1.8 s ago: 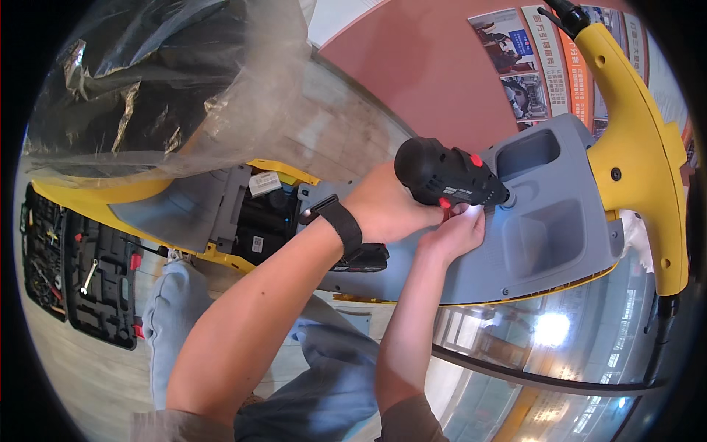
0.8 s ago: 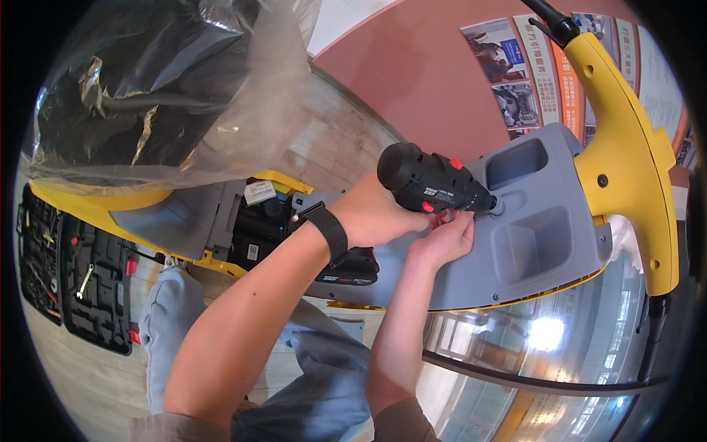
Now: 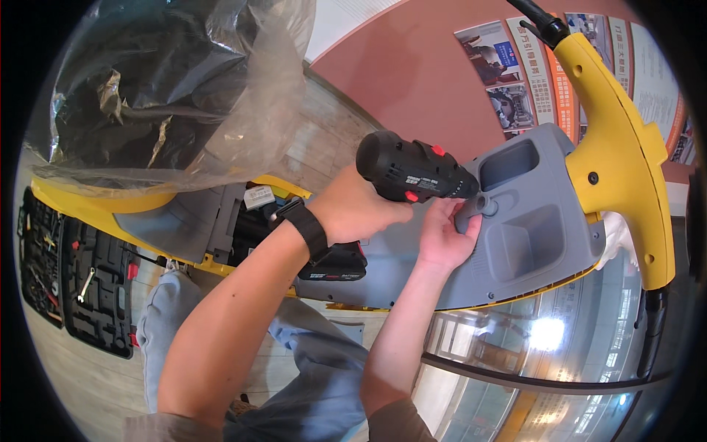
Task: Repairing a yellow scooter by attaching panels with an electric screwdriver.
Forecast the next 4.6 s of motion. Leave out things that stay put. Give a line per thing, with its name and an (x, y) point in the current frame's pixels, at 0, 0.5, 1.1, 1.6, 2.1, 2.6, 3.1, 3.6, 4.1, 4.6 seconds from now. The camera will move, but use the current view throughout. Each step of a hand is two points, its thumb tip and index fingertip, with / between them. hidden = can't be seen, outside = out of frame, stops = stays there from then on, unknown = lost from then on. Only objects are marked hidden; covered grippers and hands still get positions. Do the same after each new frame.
black cordless electric screwdriver: (393, 183) (368, 170) (320, 198) (302, 243) (307, 257) (302, 258) (315, 271) (318, 277) (324, 281) (326, 281)
gray plastic bag hook: (473, 210) (474, 197) (357, 260) (347, 281) (346, 273) (326, 282) (324, 306) (330, 306) (333, 314) (331, 319)
left hand: (404, 216)/(406, 194) (387, 202)/(381, 186) (336, 225)/(335, 198) (331, 273)/(317, 255) (326, 264)/(321, 266) (320, 258)/(319, 264) (325, 280)/(331, 275) (329, 282)/(335, 287) (340, 293)/(344, 288) (341, 297)/(347, 286)
right hand: (479, 212)/(471, 194) (475, 206)/(470, 185) (368, 270)/(363, 256) (346, 285)/(365, 275) (354, 289)/(364, 287) (332, 303)/(353, 301) (336, 319)/(363, 325) (349, 316)/(363, 327) (359, 318)/(370, 322) (357, 320)/(373, 326)

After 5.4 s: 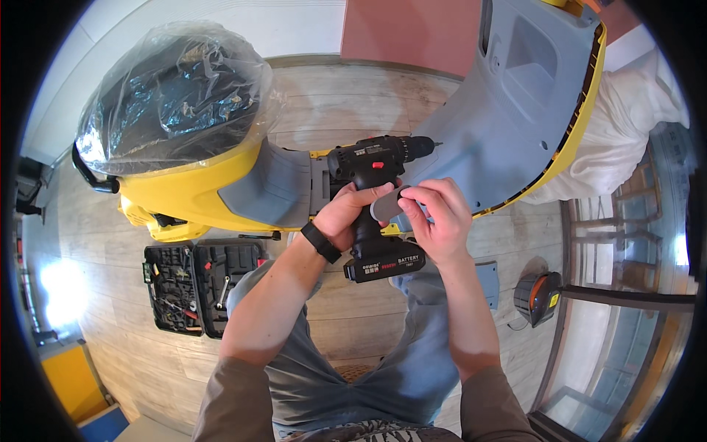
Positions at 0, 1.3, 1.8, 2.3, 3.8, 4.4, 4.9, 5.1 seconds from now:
gray plastic bag hook: (389, 204) (396, 212) (397, 213) (395, 213) (396, 211) (402, 209) (390, 213) (391, 219)

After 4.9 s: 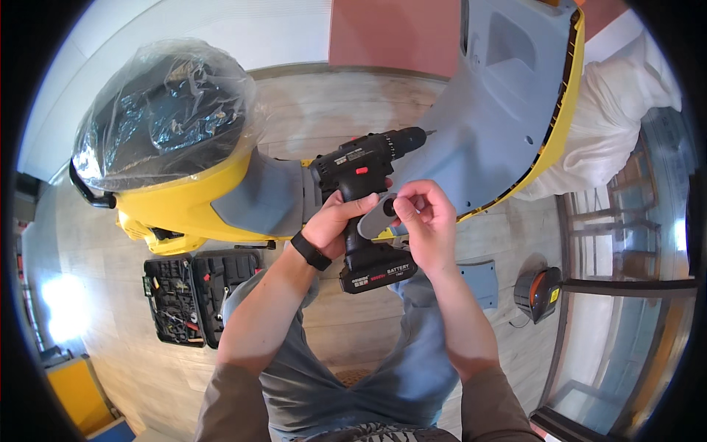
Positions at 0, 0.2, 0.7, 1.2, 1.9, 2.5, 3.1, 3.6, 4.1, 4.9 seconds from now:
gray plastic bag hook: (377, 218) (378, 223) (384, 223) (386, 220) (390, 213) (392, 213) (388, 213) (387, 217) (390, 223) (392, 226)
right hand: (394, 201)/(399, 196) (396, 209)/(401, 203) (396, 220)/(406, 215) (401, 213)/(405, 209) (399, 205)/(397, 200) (401, 200)/(399, 196) (398, 201)/(397, 197) (391, 213)/(400, 202) (397, 224)/(403, 210) (408, 230)/(408, 218)

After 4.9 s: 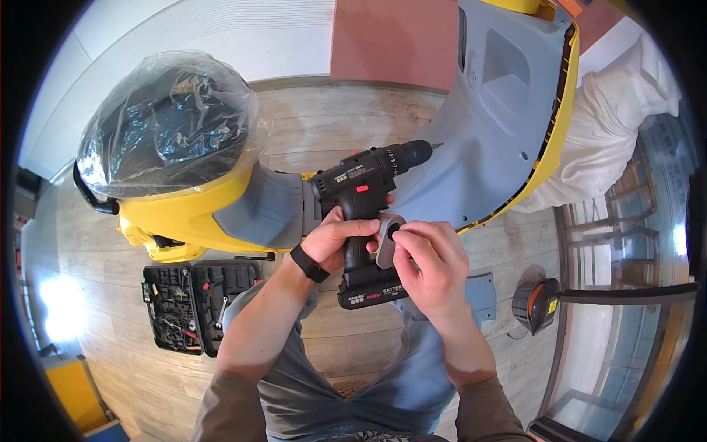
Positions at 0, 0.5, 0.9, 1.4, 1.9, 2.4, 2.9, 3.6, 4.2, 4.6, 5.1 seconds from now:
black cordless electric screwdriver: (360, 203) (360, 203) (361, 202) (361, 201) (358, 199) (363, 203) (367, 206) (365, 205) (367, 206) (371, 209) (374, 211)
left hand: (378, 225)/(388, 199) (375, 224)/(385, 199) (377, 224)/(385, 199) (379, 221)/(386, 199) (379, 219)/(383, 197) (376, 224)/(387, 204) (382, 227)/(393, 208) (381, 226)/(389, 207) (381, 226)/(390, 208) (384, 223)/(392, 213) (376, 224)/(393, 230)
right hand: (403, 245)/(403, 234) (398, 239)/(400, 231) (398, 241)/(399, 231) (399, 235)/(401, 226) (394, 237)/(402, 230) (400, 242)/(405, 239) (400, 243)/(405, 239) (403, 240)/(406, 233) (398, 241)/(408, 215) (391, 252)/(403, 208) (389, 248)/(401, 227)

